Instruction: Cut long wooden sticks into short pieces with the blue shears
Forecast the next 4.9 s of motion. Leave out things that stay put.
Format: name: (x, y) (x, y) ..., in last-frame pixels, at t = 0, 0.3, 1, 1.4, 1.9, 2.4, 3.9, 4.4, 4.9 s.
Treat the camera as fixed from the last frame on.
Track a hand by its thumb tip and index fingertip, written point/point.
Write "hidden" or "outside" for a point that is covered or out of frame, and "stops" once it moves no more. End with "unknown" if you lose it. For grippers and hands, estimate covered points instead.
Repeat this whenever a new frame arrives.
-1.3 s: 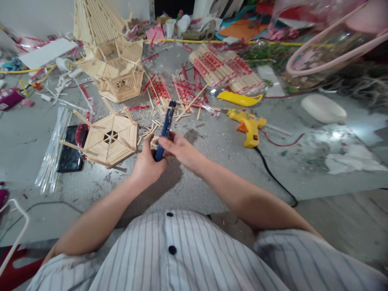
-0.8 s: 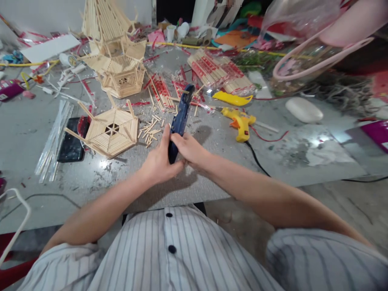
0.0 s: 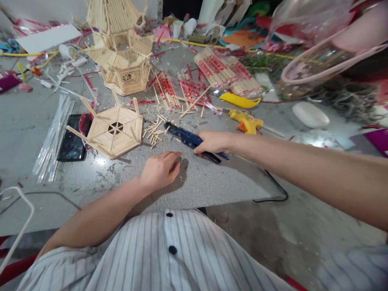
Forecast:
blue shears: (191, 141) (192, 126) (186, 99) (180, 118) (181, 122) (180, 123) (177, 110) (172, 115) (173, 115)
short wooden stick: (166, 131) (173, 112) (175, 88) (163, 115) (163, 118) (162, 120) (169, 94) (164, 97) (171, 102)
left hand: (177, 163)/(181, 155) (177, 163)/(181, 156) (176, 161)/(181, 157) (177, 163)/(181, 160) (177, 163)/(182, 161) (177, 163)/(182, 161) (179, 121)/(168, 104) (161, 105)/(157, 114) (163, 108)/(161, 119)
right hand: (195, 153)/(197, 152) (186, 136)/(195, 140) (180, 114)/(188, 124) (178, 128)/(188, 130) (181, 109)/(191, 134) (178, 112)/(188, 132) (194, 104)/(169, 125) (179, 118)/(175, 130) (181, 134)/(173, 116)

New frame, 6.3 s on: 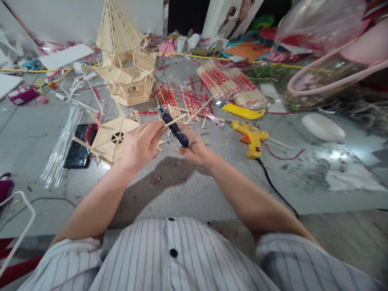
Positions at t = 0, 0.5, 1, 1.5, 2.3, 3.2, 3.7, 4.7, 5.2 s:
blue shears: (175, 129) (174, 128) (176, 130) (174, 130) (170, 129) (190, 106) (202, 114) (181, 156) (177, 153)
short wooden stick: (175, 121) (172, 123) (172, 121) (164, 117) (162, 113) (194, 80) (208, 87) (199, 146) (193, 140)
left hand: (163, 131)/(164, 130) (164, 129)/(164, 136) (164, 128)/(159, 141) (160, 127)/(157, 136) (154, 123)/(155, 125) (175, 148)/(170, 121) (188, 161)/(184, 134) (178, 172)/(170, 165) (172, 170)/(169, 164)
right hand: (178, 149)/(167, 124) (179, 145)/(172, 120) (179, 142)/(177, 131) (177, 143)/(181, 142) (181, 149)/(172, 135) (178, 115)/(177, 123) (186, 118)/(183, 133) (268, 112)/(241, 144) (219, 129)/(211, 149)

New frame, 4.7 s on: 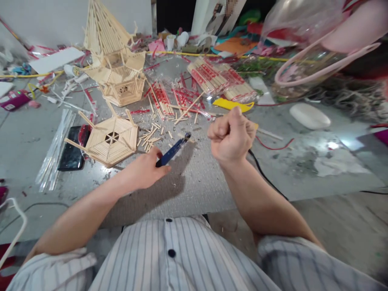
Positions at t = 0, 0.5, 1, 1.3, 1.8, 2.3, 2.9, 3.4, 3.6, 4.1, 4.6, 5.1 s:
blue shears: (172, 151) (169, 149) (171, 138) (172, 133) (171, 135) (177, 131) (176, 129) (179, 134) (179, 133) (176, 130) (181, 141) (173, 137)
short wooden stick: (189, 140) (183, 134) (179, 109) (168, 112) (168, 115) (166, 115) (162, 115) (164, 124) (164, 124) (161, 115) (166, 119) (194, 113)
left hand: (169, 166)/(162, 160) (165, 166)/(162, 160) (176, 168)/(174, 167) (170, 165)/(175, 155) (158, 151)/(167, 152) (158, 151)/(154, 138) (159, 119)/(154, 131) (162, 127)/(153, 146) (163, 129)/(156, 145) (157, 119)/(156, 131) (160, 124)/(159, 135) (147, 109)/(149, 118)
right hand: (245, 101)/(225, 134) (205, 121)/(200, 142) (164, 158)/(155, 152) (174, 148)/(167, 147) (164, 156)/(163, 150) (165, 152)/(173, 151) (177, 156)/(170, 147) (175, 155)/(172, 152) (174, 155)/(172, 154) (179, 159)/(166, 147) (187, 171)/(169, 146) (176, 146)/(185, 143)

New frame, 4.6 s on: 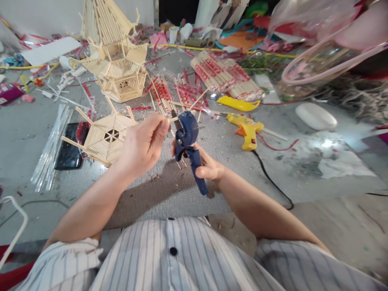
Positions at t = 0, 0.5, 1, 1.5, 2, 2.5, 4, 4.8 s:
blue shears: (187, 142) (177, 138) (176, 130) (177, 132) (172, 127) (180, 134) (174, 132) (178, 132)
short wooden stick: (173, 120) (201, 113) (183, 125) (180, 121) (174, 115) (191, 138) (165, 115) (165, 117)
left hand: (167, 124)/(165, 136) (152, 108)/(153, 118) (183, 143)/(165, 141) (171, 133)/(167, 139) (163, 126)/(162, 133) (176, 142)/(176, 145) (156, 123)/(153, 133) (161, 119)/(159, 134)
right hand: (194, 175)/(174, 148) (181, 148)/(190, 144) (179, 147)/(183, 145) (177, 147)/(179, 138) (178, 154)/(180, 129) (173, 168)/(178, 120) (185, 151)/(177, 126) (188, 151)/(180, 123)

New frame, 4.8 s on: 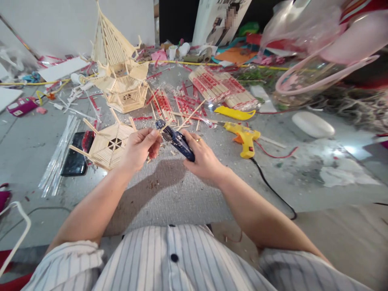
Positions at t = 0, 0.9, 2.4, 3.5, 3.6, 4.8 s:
blue shears: (177, 141) (176, 142) (176, 142) (171, 149) (171, 149) (190, 140)
short wooden stick: (164, 128) (163, 130) (165, 127) (161, 138) (161, 138) hidden
left hand: (160, 130)/(159, 143) (161, 133)/(155, 149) (160, 131)/(157, 147) (151, 149)/(153, 149) (151, 149)/(153, 150) (177, 162)/(174, 162)
right hand: (187, 158)/(179, 132) (186, 158)/(179, 139) (181, 156)/(178, 148) (176, 161)/(181, 164) (176, 161)/(181, 164) (192, 141)/(180, 151)

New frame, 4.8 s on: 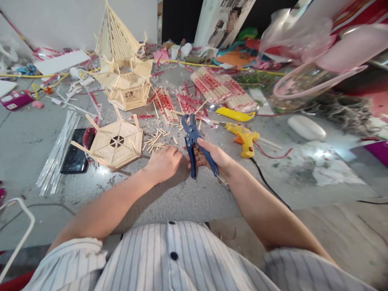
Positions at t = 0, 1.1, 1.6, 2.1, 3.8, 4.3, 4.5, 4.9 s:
blue shears: (193, 139) (183, 141) stops
long wooden stick: hidden hidden hidden hidden (155, 88) (188, 130) (197, 133) (195, 142)
left hand: (181, 160)/(178, 160) (190, 184)/(189, 182) (185, 168)/(183, 168) (183, 167)/(181, 168) (179, 159)/(176, 160) (189, 165)/(185, 168) (184, 158)/(178, 168) (175, 159)/(169, 163)
right hand: (196, 140)/(184, 150) (189, 97)/(192, 98) (187, 92)/(188, 98) (185, 87)/(185, 89) (156, 98)/(156, 102) (184, 142)/(185, 138) (185, 145)/(188, 143) (177, 156)/(182, 153)

